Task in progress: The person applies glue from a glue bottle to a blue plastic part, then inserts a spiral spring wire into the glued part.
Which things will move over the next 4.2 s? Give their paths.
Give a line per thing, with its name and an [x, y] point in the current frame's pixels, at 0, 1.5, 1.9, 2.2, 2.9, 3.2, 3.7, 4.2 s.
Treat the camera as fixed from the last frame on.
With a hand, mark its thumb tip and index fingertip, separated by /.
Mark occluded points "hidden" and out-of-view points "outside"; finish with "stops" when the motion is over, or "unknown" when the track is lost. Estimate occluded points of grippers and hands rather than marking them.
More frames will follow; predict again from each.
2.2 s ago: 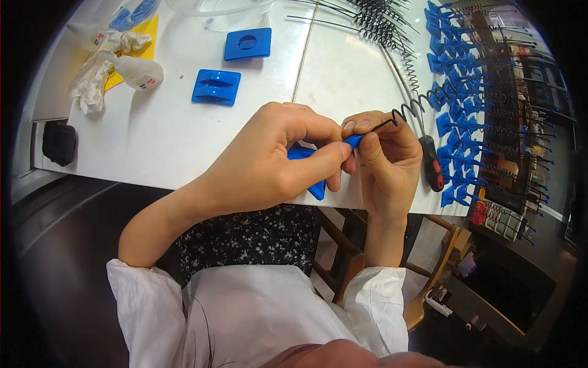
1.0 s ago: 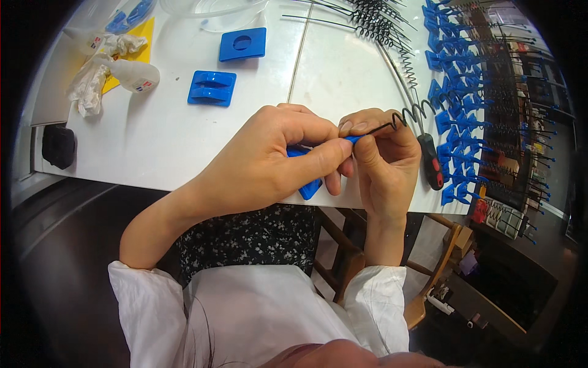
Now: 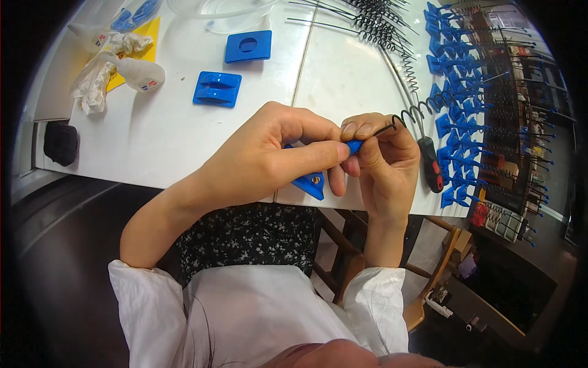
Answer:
black spiral wire with blue plastic base: [377, 132] [375, 134] [379, 130] [375, 131] [379, 127] [379, 131] [388, 131] [383, 122]
left hand: [341, 154]/[349, 174] [337, 163]/[332, 178] [329, 152]/[328, 151] [325, 153]/[330, 151] [337, 155]/[335, 156] [334, 151]/[336, 154] [337, 143]/[347, 141] [342, 150]/[341, 156]
right hand: [362, 143]/[359, 128] [349, 147]/[346, 136] [358, 142]/[363, 125] [356, 139]/[367, 123] [366, 138]/[366, 127] [360, 137]/[364, 127] [368, 134]/[376, 124] [369, 135]/[365, 121]

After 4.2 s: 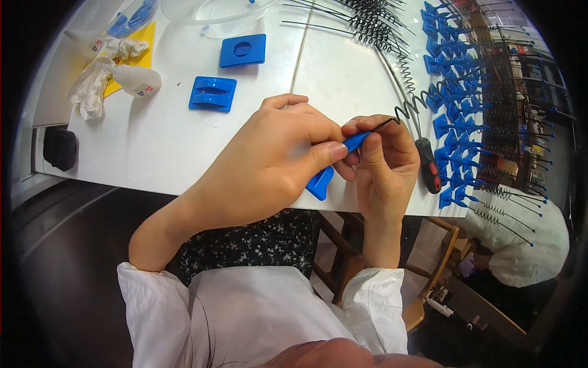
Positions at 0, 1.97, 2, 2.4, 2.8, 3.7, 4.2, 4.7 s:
black spiral wire with blue plastic base: [380, 125] [385, 134] [384, 133] [384, 132] [384, 127] [388, 149] [387, 155] [382, 146]
left hand: [338, 154]/[338, 160] [334, 148]/[332, 156] [334, 146]/[333, 155] [329, 140]/[342, 135] [336, 154]/[336, 159] [328, 171]/[335, 163] [329, 171]/[338, 164] [328, 151]/[328, 151]
right hand: [366, 139]/[362, 124] [363, 146]/[368, 132] [363, 145]/[369, 132] [360, 141]/[372, 127] [370, 145]/[367, 128] [364, 164]/[353, 146] [354, 175]/[366, 153] [346, 155]/[364, 140]

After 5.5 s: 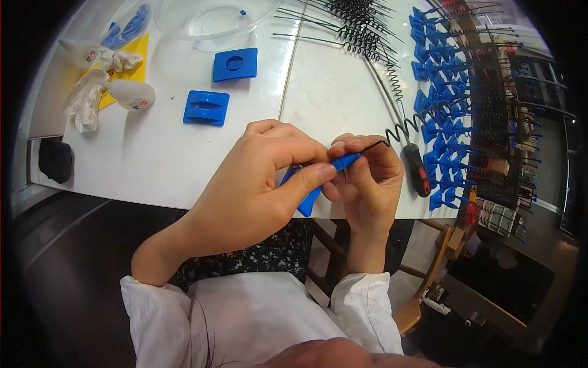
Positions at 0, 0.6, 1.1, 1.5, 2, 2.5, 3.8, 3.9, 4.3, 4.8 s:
black spiral wire with blue plastic base: [369, 147] [377, 157] [365, 157] [371, 163] [397, 169] [379, 150] [372, 231] [368, 241] [379, 261] [467, 265]
left hand: [328, 174]/[324, 187] [323, 169]/[328, 168] [330, 186]/[329, 188] [349, 185]/[344, 204] [281, 132]/[297, 113] [275, 133]/[288, 105] [327, 271]/[344, 269] [327, 278]/[343, 281] [336, 279]/[340, 277] [302, 225]/[310, 222]
right hand: [353, 160]/[353, 146] [350, 166]/[359, 154] [358, 162]/[354, 147] [371, 166]/[363, 158] [388, 172]/[391, 163] [357, 156]/[362, 147] [369, 239]/[358, 230] [361, 257]/[351, 247] [372, 268]/[381, 241] [470, 265]/[475, 260]

